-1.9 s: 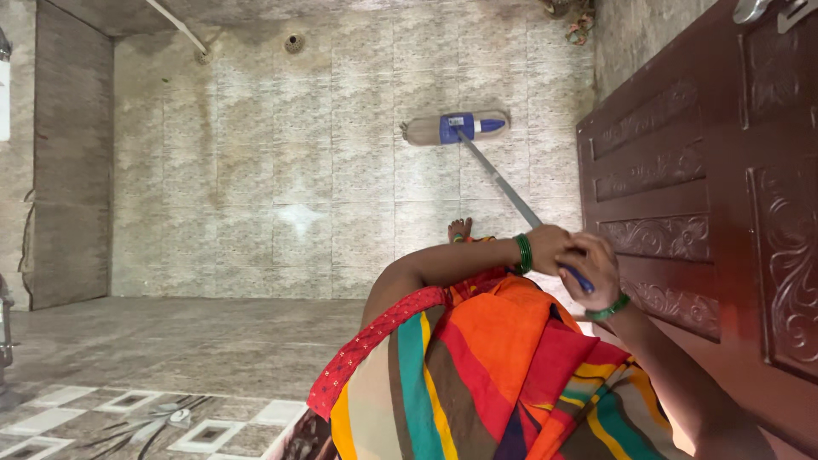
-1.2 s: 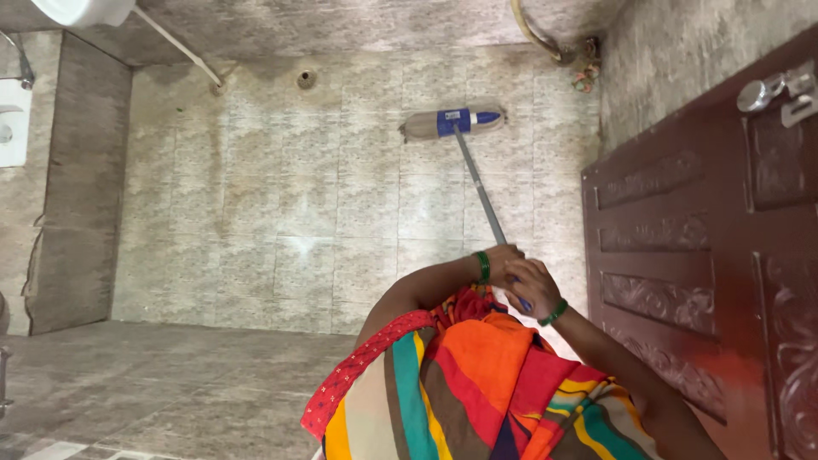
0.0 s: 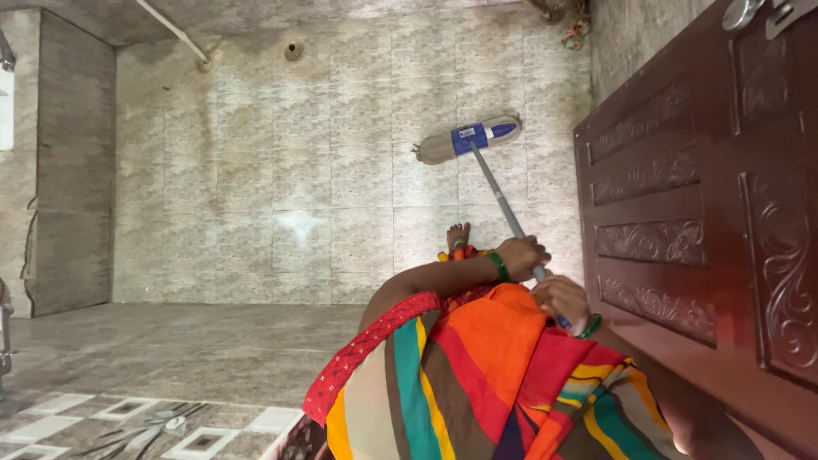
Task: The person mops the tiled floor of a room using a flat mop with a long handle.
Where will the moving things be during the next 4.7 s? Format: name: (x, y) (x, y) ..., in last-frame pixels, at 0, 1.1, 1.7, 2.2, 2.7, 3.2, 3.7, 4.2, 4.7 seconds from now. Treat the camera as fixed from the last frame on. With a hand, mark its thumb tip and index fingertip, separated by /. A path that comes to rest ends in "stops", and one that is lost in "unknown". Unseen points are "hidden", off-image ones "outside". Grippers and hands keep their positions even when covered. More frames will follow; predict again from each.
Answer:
blue flat mop with long grey handle: (472, 143) (461, 50) (490, 147) (482, 82) (474, 39) (492, 141) (494, 120) (491, 39) (480, 96)
left hand: (546, 272)/(544, 265) (504, 195)/(508, 186) (570, 305)/(576, 294) (547, 229)/(547, 221) (508, 175)/(515, 166) (565, 272)/(568, 260) (552, 271)/(552, 262) (533, 179)/(533, 173) (533, 243)/(530, 236)
right hand: (534, 297)/(541, 305) (489, 214)/(493, 214) (581, 306)/(578, 310) (545, 224)/(543, 229) (493, 181)/(493, 182) (552, 285)/(550, 289) (545, 269)/(544, 272) (521, 176)/(519, 178) (517, 255)/(519, 250)

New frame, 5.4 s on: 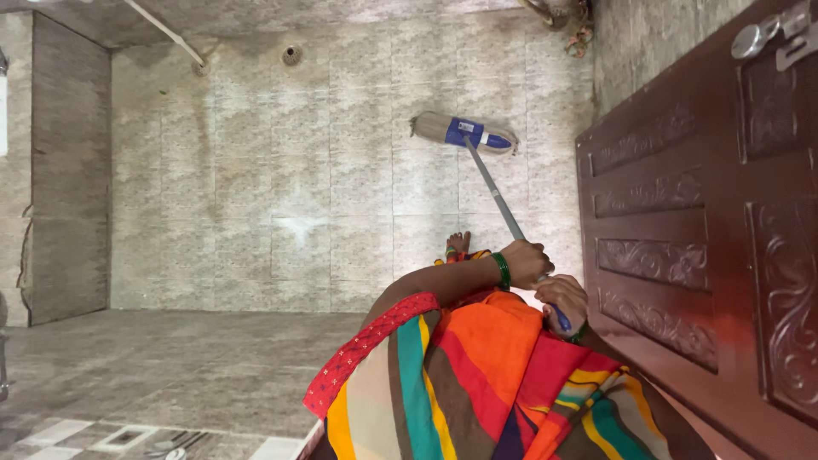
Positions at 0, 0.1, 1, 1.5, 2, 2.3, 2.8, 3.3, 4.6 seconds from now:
blue flat mop with long grey handle: (467, 138) (465, 120) (459, 129) (476, 181) (458, 89) (455, 71) (493, 167) (500, 143) (487, 174)
left hand: (540, 284)/(540, 274) (538, 265)/(534, 257) (525, 273)/(521, 259) (563, 320)/(557, 311) (513, 238)/(512, 232) (488, 213)/(491, 206) (533, 282)/(534, 274) (551, 288)/(544, 279) (561, 335)/(563, 312)
right hand: (544, 303)/(544, 299) (534, 278)/(535, 279) (526, 285)/(526, 283) (565, 349)/(561, 347) (502, 258)/(505, 256) (476, 233)/(476, 233) (511, 298)/(514, 301) (528, 278)/(532, 284) (539, 312)/(542, 313)

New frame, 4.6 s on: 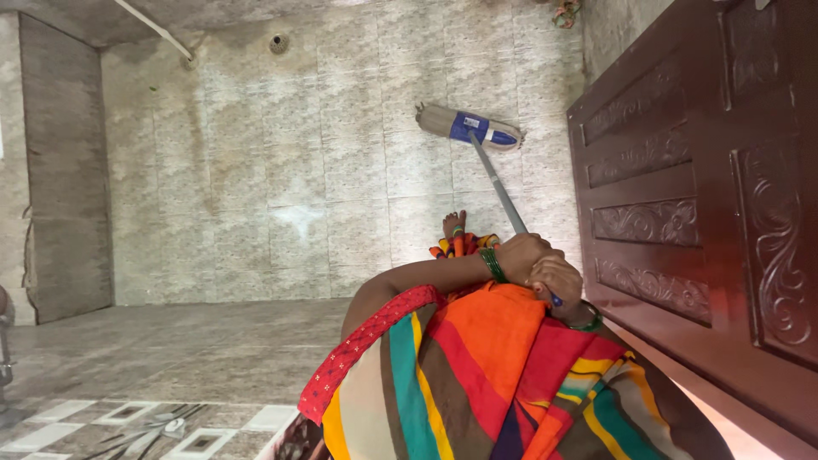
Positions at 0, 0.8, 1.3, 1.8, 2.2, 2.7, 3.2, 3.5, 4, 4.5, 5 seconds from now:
blue flat mop with long grey handle: (472, 134) (460, 7) (459, 79) (466, 127) (456, 63) (447, 28) (446, 129) (449, 132) (435, 57) (431, 40) (445, 127)
left hand: (553, 291)/(554, 269) (516, 145)/(518, 135) (525, 233)/(536, 214) (549, 269)/(543, 260) (532, 196)/(529, 187) (525, 156)/(517, 156) (555, 262)/(550, 247) (534, 270)/(533, 258) (528, 179)/(518, 181) (508, 188)/(508, 184) (553, 266)/(558, 250)
right hand: (529, 268)/(533, 269) (500, 134)/(504, 141) (512, 231)/(517, 236) (537, 275)/(541, 272) (511, 196)/(518, 200) (494, 154)/(501, 164) (532, 265)/(536, 269) (508, 288)/(517, 289) (498, 192)/(509, 201) (503, 188)/(503, 184) (558, 260)/(552, 263)

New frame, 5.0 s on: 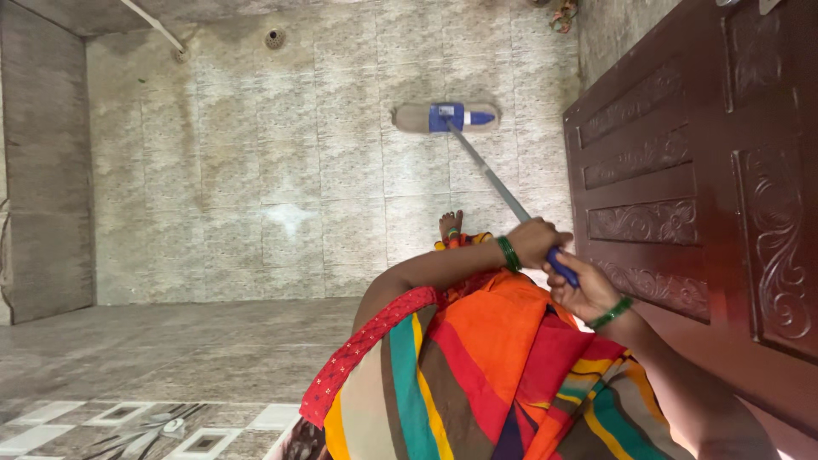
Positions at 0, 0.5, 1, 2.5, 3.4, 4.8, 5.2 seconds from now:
blue flat mop with long grey handle: (450, 123) (444, 100) (427, 16) (451, 27) (463, 111) (442, 34) (451, 117)
left hand: (556, 263)/(561, 247) (533, 256)/(539, 237) (494, 151)/(500, 140) (516, 143)/(516, 153) (554, 218)/(558, 231) (506, 166)/(511, 174) (551, 220)/(555, 232)
right hand: (562, 256)/(555, 259) (534, 245)/(532, 250) (491, 145)/(494, 145) (504, 159)/(502, 155) (551, 238)/(549, 231) (498, 187)/(499, 178) (552, 242)/(546, 230)

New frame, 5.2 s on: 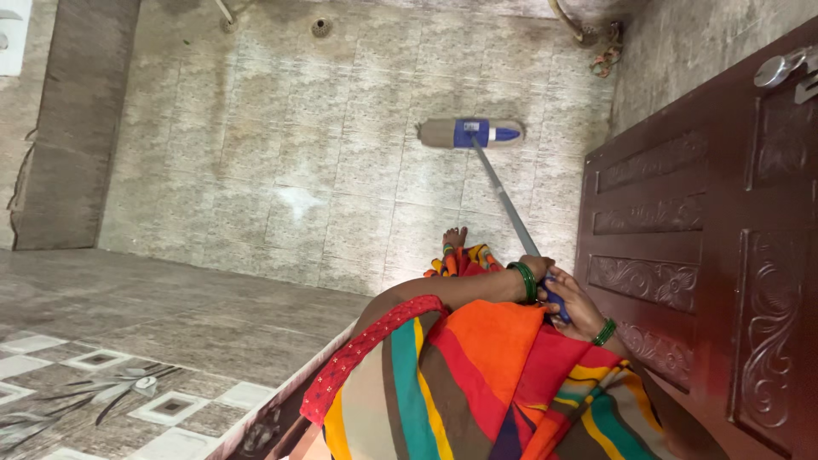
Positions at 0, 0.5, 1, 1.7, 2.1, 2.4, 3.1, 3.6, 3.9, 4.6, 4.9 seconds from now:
blue flat mop with long grey handle: (474, 138) (471, 102) (467, 33) (460, 125) (461, 127) (457, 82) (447, 51) (457, 154) (455, 134) (436, 34) (436, 53)
left hand: (551, 257)/(553, 270) (535, 223)/(535, 235) (516, 151)/(515, 162) (536, 249)/(541, 262) (546, 247)/(545, 259) (539, 202)/(540, 214) (512, 190)/(512, 202) (555, 269)/(556, 282) (541, 253)/(542, 265) (516, 137)/(516, 149) (505, 196)/(505, 206)
right hand: (548, 279)/(544, 266) (529, 238)/(530, 228) (504, 164)/(506, 159) (536, 270)/(533, 257) (547, 265)/(540, 254) (537, 213)/(536, 210) (505, 205)/(504, 201) (552, 290)/(548, 287) (541, 269)/(538, 267) (511, 147)/(513, 148) (498, 211)/(497, 207)

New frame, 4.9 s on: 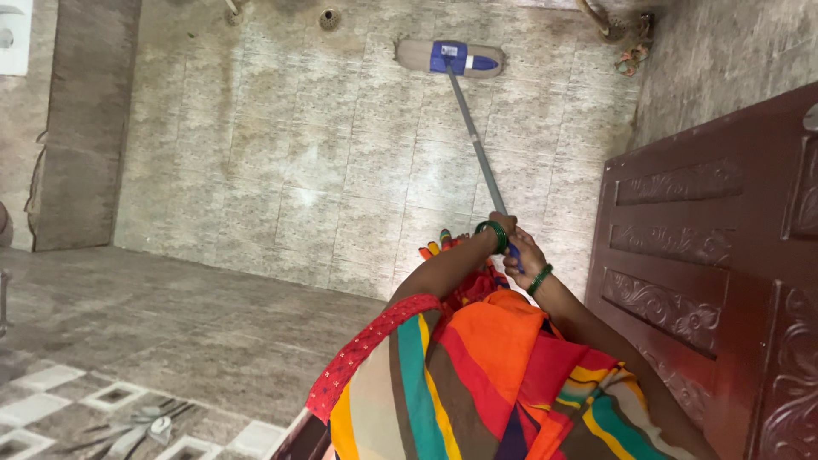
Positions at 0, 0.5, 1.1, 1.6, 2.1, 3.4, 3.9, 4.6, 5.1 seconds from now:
blue flat mop with long grey handle: (450, 64) (488, 173) (487, 103) (485, 44) (486, 141) (490, 56) (489, 163) (489, 102) (485, 51)
left hand: (519, 214)/(519, 223) (572, 306)/(572, 317) (553, 236)/(552, 245) (531, 195)/(532, 203) (565, 278)/(562, 289) (534, 203)/(533, 212) (573, 294)/(569, 305) (560, 224)/(556, 233) (522, 212)/(517, 220)
right hand: (512, 234)/(511, 229) (573, 325)/(569, 322) (546, 248)/(548, 248) (517, 212)/(519, 208) (554, 301)/(554, 303) (518, 222)/(521, 216) (566, 319)/(566, 319) (550, 239)/(550, 242) (511, 228)/(510, 226)

